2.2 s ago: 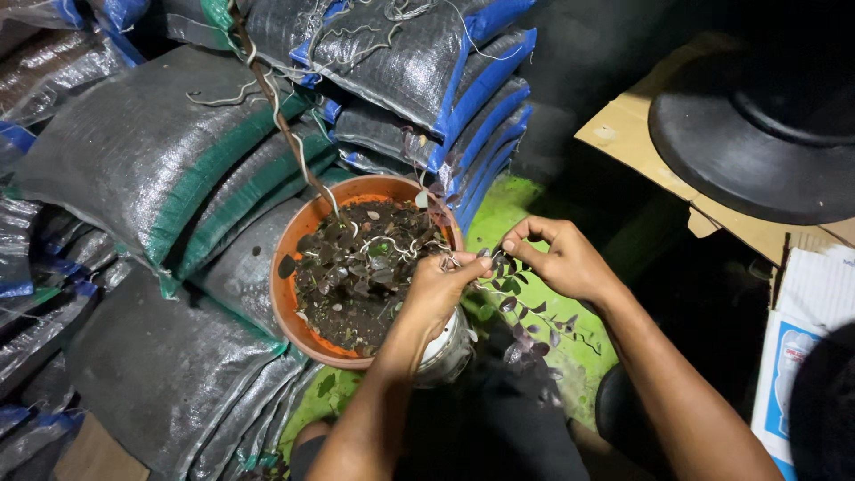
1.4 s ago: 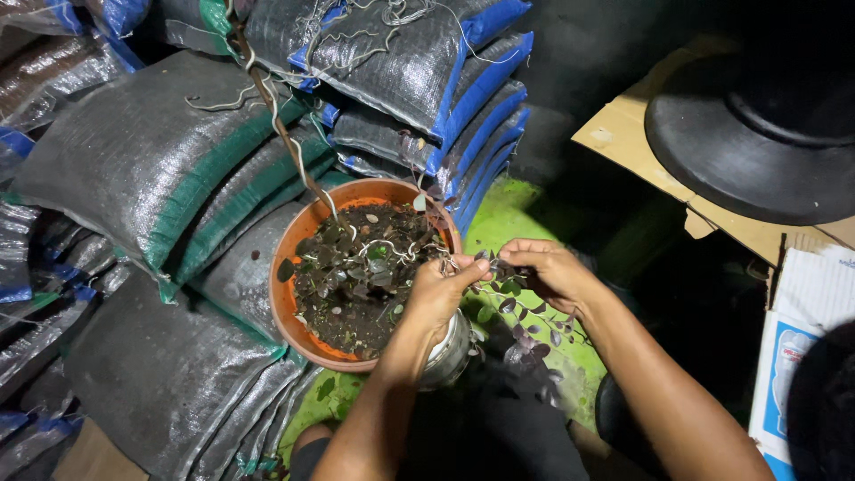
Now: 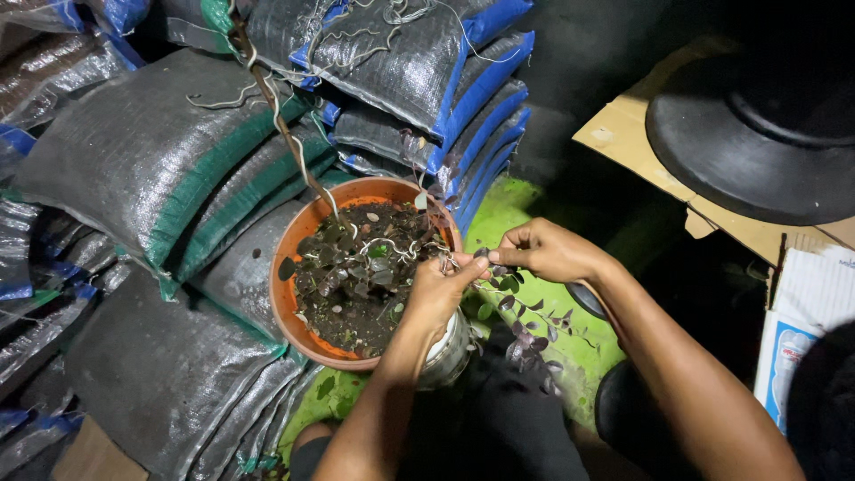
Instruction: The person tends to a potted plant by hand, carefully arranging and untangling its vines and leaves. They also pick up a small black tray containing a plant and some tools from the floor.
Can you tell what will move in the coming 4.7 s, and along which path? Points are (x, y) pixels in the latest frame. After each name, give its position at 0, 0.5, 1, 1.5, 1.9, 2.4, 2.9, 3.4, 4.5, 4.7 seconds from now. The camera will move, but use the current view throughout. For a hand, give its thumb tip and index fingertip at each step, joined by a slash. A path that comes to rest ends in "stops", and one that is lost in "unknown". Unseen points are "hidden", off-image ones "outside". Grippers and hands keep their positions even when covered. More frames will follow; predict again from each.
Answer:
orange pot with wired plant: (367, 273) (366, 275) (365, 276) (366, 275) (366, 274) (365, 274) (366, 274) (360, 276) (334, 284) (334, 284)
left hand: (487, 260)/(484, 258) (460, 266)/(456, 266) (465, 270)/(461, 272) (466, 268)/(461, 268) (466, 268)/(461, 269) (461, 268)/(454, 265) (445, 280)/(449, 279) (441, 277)/(444, 276) (466, 311)/(454, 293) (381, 333)/(369, 302)
right hand: (492, 259)/(502, 270) (481, 258)/(479, 258) (467, 257)/(476, 269) (483, 263)/(486, 245) (477, 254)/(486, 248) (495, 232)/(492, 234) (475, 255)/(474, 260) (464, 264)/(453, 237) (432, 278)/(424, 260) (484, 335)/(485, 308)

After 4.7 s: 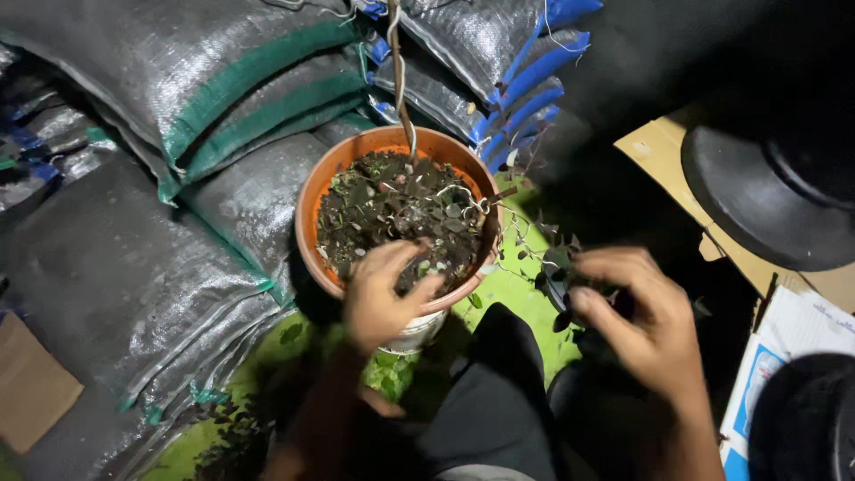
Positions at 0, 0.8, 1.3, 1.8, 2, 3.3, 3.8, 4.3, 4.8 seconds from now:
left hand: (438, 280)/(426, 248) (426, 319)/(406, 309) (432, 311)/(424, 304) stops
right hand: (575, 298)/(580, 273) (455, 388)/(455, 390) (515, 284)/(510, 277) (534, 208)/(552, 165) (526, 216)/(551, 174) (488, 244)/(484, 239) (493, 172)/(513, 157) (476, 176)/(491, 158) (479, 177)/(493, 152)

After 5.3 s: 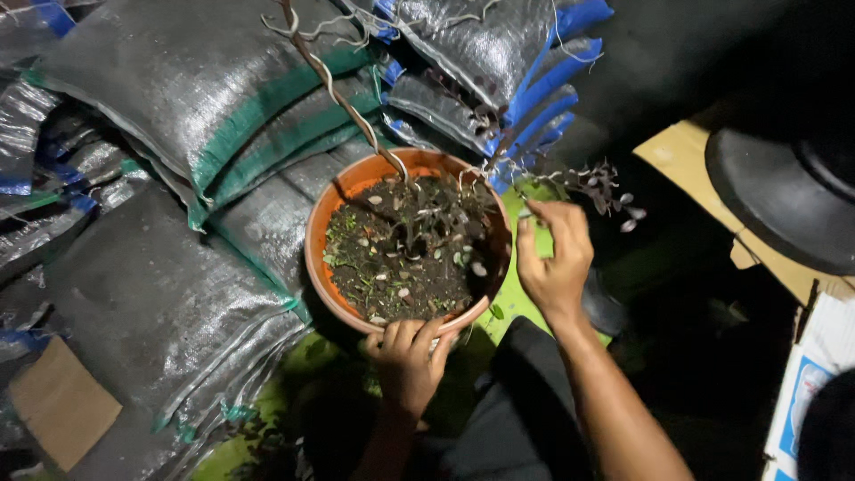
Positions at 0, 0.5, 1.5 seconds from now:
right hand: (528, 219)/(529, 204) (498, 353)/(497, 340) (502, 361)/(497, 353)

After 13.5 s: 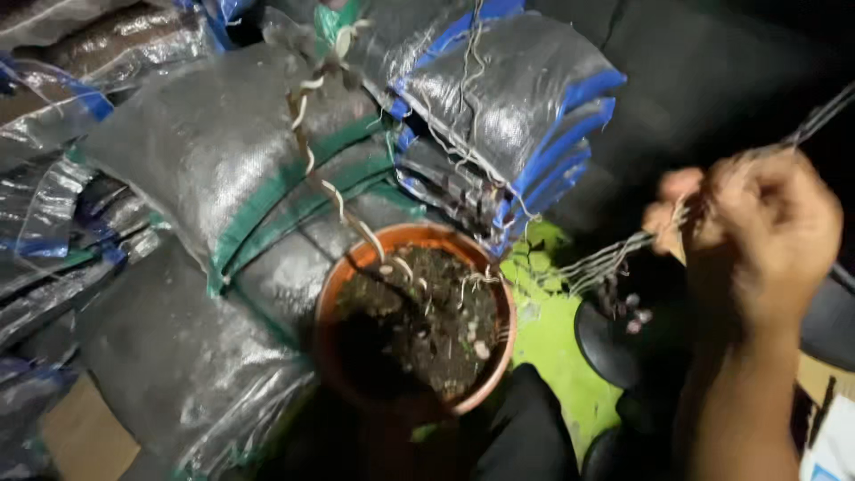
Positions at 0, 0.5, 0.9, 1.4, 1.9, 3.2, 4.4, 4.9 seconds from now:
orange pot with wired plant: (415, 321) (415, 321) (415, 321) (415, 321) (415, 321) (417, 331) (430, 331) (442, 376)
thin silver wire piece: (695, 214) (523, 454) (574, 456) (584, 472) outside (591, 450) (649, 389) (556, 350)
wavy silver wire piece: (655, 238) outside (465, 442) (433, 375) (355, 378) stops
right hand: (714, 180)/(726, 207) (532, 445)/(534, 447) (583, 428)/(571, 430) (571, 444)/(562, 447) outside/(475, 474) (602, 479)/(582, 468) (676, 423)/(669, 412) (571, 363)/(564, 355)

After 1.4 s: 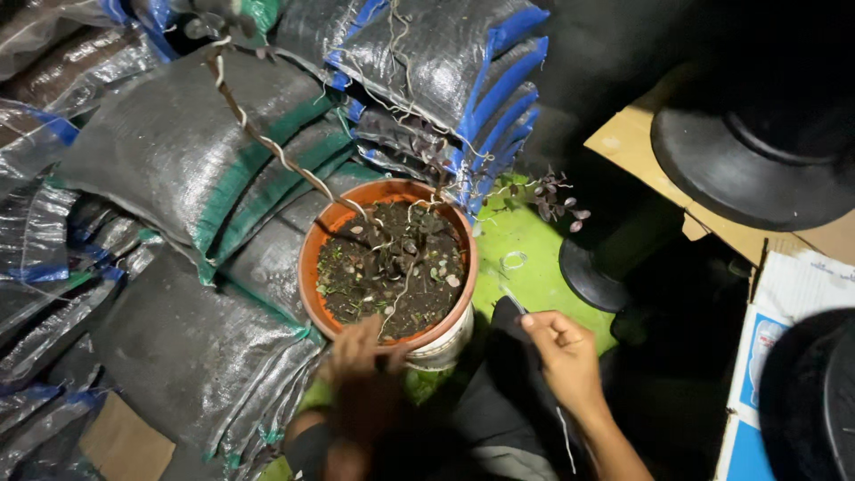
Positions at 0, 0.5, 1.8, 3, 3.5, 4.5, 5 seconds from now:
thin silver wire piece: (538, 341) (465, 363) (541, 321) (585, 264) (501, 248) (486, 253) (469, 242)
wavy silver wire piece: (399, 291) (331, 304) stops
left hand: (404, 349)/(381, 319) (419, 325)/(434, 328) (466, 350)/(465, 320) (379, 357)/(386, 336) (435, 290)/(401, 251) (471, 262)/(463, 268) (445, 260)/(459, 248)
right hand: (525, 321)/(518, 326) (465, 368)/(443, 357) (552, 340)/(537, 339) (610, 284)/(605, 279) (514, 255)/(508, 252) (503, 265)/(489, 253) (489, 250)/(478, 239)

